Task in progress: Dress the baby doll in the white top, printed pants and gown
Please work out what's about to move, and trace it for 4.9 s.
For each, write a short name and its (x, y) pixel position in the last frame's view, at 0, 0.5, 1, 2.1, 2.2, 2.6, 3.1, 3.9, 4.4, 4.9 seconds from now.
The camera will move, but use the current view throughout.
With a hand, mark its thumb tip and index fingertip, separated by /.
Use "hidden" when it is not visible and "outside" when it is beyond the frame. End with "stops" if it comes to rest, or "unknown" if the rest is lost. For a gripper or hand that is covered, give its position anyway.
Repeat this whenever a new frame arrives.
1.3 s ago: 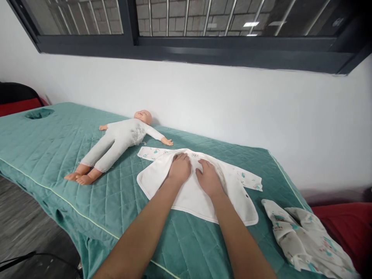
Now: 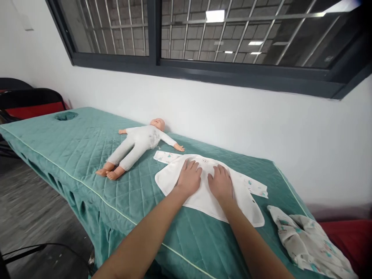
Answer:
baby doll: (144, 138) (144, 138) (144, 136) (220, 174) (217, 173) (217, 174) (209, 175) (226, 181) (225, 180) (223, 180)
white long-sleeved baby top: (205, 186) (205, 186) (205, 186) (205, 186) (205, 186) (205, 186) (180, 188) (188, 185) stops
left hand: (198, 174)/(201, 171) (137, 141)/(140, 137) (132, 134)/(135, 139) (217, 175)/(213, 170) (214, 175)/(210, 170) (196, 165)/(196, 164) (184, 162)/(186, 164) (174, 156)/(176, 157) (184, 161)/(183, 159) (181, 160)/(180, 162)
right hand: (212, 173)/(214, 166) (178, 145)/(179, 140) (157, 123)/(168, 123) (228, 148)/(238, 146) (225, 148)/(235, 145) (226, 144)/(232, 137) (184, 157)/(187, 152) (190, 162)/(194, 160) (193, 157)/(195, 154) (243, 171)/(243, 176)

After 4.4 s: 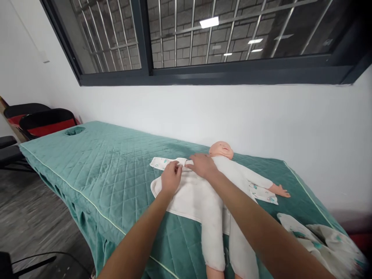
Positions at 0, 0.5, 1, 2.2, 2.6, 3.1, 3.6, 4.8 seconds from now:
baby doll: (223, 184) (222, 184) (213, 182) (202, 179) (199, 182) (197, 178) stops
white long-sleeved baby top: (187, 192) (186, 191) (181, 194) (231, 209) (229, 210) (227, 212) (228, 213) (227, 214)
left hand: (179, 166)/(179, 164) (177, 165)/(176, 167) (182, 167)/(183, 168) (196, 151)/(196, 155) (197, 158)/(200, 156) (165, 171)/(170, 172) (178, 167)/(177, 170) (246, 176)/(247, 174)
right hand: (188, 162)/(191, 158) (244, 174)/(246, 179) (232, 171)/(236, 167) (229, 173)/(225, 166) (224, 176)/(219, 167) (222, 180)/(219, 170) (221, 180)/(219, 170) (216, 182)/(215, 171)

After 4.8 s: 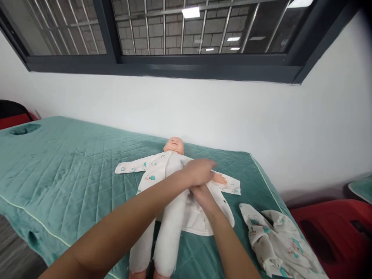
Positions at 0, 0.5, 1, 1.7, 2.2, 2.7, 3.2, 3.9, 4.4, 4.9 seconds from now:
baby doll: (171, 169) (170, 164) (171, 166) (169, 169) (170, 173) (166, 179) (162, 189) stops
white long-sleeved baby top: (195, 211) (195, 211) (202, 204) (207, 194) (211, 191) (197, 187) (178, 178) (166, 176) (165, 180) (167, 179)
left hand: (213, 172)/(215, 169) (208, 170)/(214, 168) (205, 171)/(209, 169) (204, 179)/(207, 174) (204, 179)/(203, 177) unknown
right hand: (186, 179)/(186, 168) (191, 183)/(186, 173) (221, 178)/(221, 183) (234, 172)/(239, 178) (236, 165)/(221, 168) (198, 182)/(193, 165) (183, 189)/(178, 177) (188, 186)/(184, 182) (191, 195)/(193, 184) (188, 208)/(193, 201)

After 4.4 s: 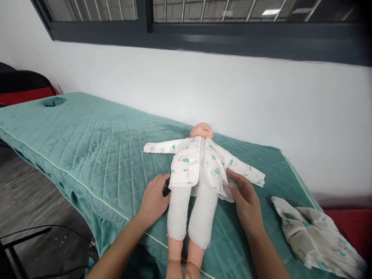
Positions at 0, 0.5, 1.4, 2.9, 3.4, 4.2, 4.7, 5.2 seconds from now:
white long-sleeved baby top: (199, 165) (199, 165) (196, 162) (197, 163) (200, 165) (207, 161) (209, 156) (208, 157)
left hand: (170, 189)/(174, 179) (171, 188)/(174, 181) (167, 187)/(170, 187) (168, 187)/(171, 190) (165, 175)/(168, 177) (190, 146)/(195, 147) (184, 138)/(190, 139) (155, 135)/(159, 134)
right hand: (230, 183)/(230, 173) (223, 195)/(225, 189) (210, 187)/(203, 168) (206, 139)/(206, 136) (232, 151)/(230, 155) (232, 162)/(236, 165) (237, 160)/(240, 158) (258, 167)/(264, 162)

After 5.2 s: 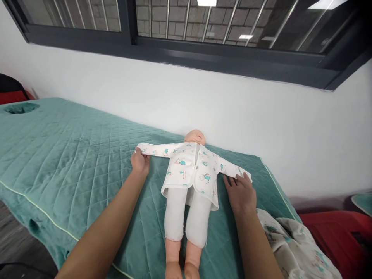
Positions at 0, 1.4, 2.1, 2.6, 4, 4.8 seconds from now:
white long-sleeved baby top: (192, 168) (209, 169) (167, 162) stops
printed baby pants: (294, 248) (294, 248) (305, 252) hidden hidden outside
left hand: (138, 146)/(141, 145) (159, 174)/(162, 179) (150, 190)/(150, 200) (175, 277)/(179, 264) unknown
right hand: (239, 177)/(244, 172) (229, 189)/(229, 191) (266, 249)/(271, 234) unknown

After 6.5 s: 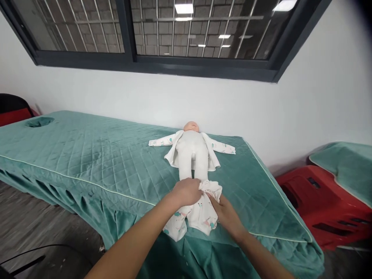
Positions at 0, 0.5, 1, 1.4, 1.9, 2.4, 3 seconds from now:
printed baby pants: (198, 209) (199, 193) (202, 180) (199, 174) (190, 172) stops
left hand: (202, 192)/(204, 190) (210, 175)/(210, 174) (211, 152)/(209, 157) (210, 146)/(207, 151) (191, 150)/(189, 150) (188, 156)/(189, 152) (182, 148)/(183, 152)

